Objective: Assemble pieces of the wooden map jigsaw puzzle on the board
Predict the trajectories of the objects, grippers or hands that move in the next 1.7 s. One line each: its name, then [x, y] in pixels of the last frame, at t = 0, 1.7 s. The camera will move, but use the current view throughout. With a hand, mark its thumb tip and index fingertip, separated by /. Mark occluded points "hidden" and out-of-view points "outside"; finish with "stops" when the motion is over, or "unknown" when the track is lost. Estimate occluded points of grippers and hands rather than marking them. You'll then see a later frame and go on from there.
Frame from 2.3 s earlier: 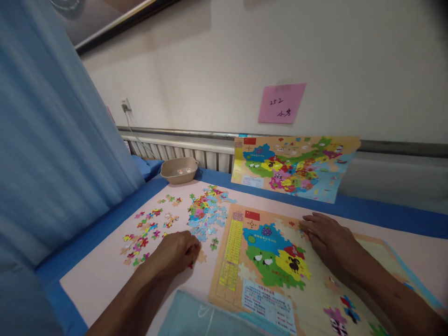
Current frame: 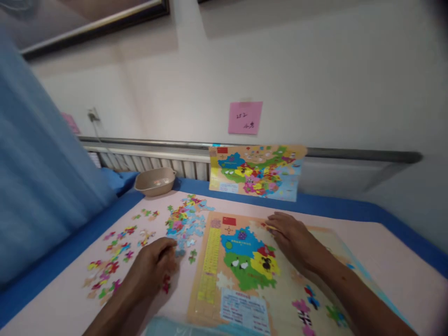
left hand: [169, 251]/[173, 253] [206, 284]/[201, 285]
right hand: [271, 228]/[262, 224] [213, 292]/[211, 290]

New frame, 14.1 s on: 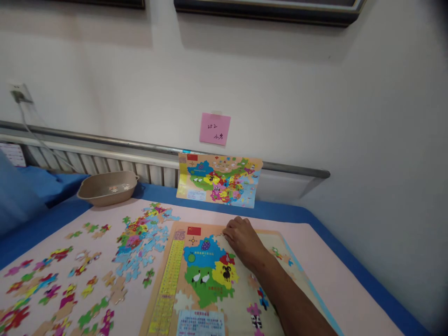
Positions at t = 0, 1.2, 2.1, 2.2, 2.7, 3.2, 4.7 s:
right hand: [225, 232]/[226, 239] [245, 229]/[241, 230] [253, 240]/[249, 237] [253, 239]/[249, 237] [233, 239]/[237, 236] [231, 239]/[233, 235] [252, 234]/[252, 233]

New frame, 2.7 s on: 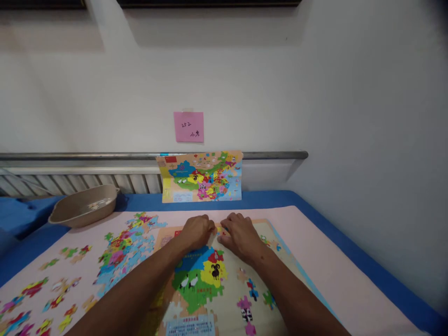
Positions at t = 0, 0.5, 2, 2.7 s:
left hand: [208, 230]/[211, 232] [208, 229]/[209, 232] [207, 232]/[209, 233] [185, 222]/[188, 224]
right hand: [221, 235]/[224, 232] [219, 235]/[221, 231] [240, 226]/[239, 226] [245, 221]/[241, 226]

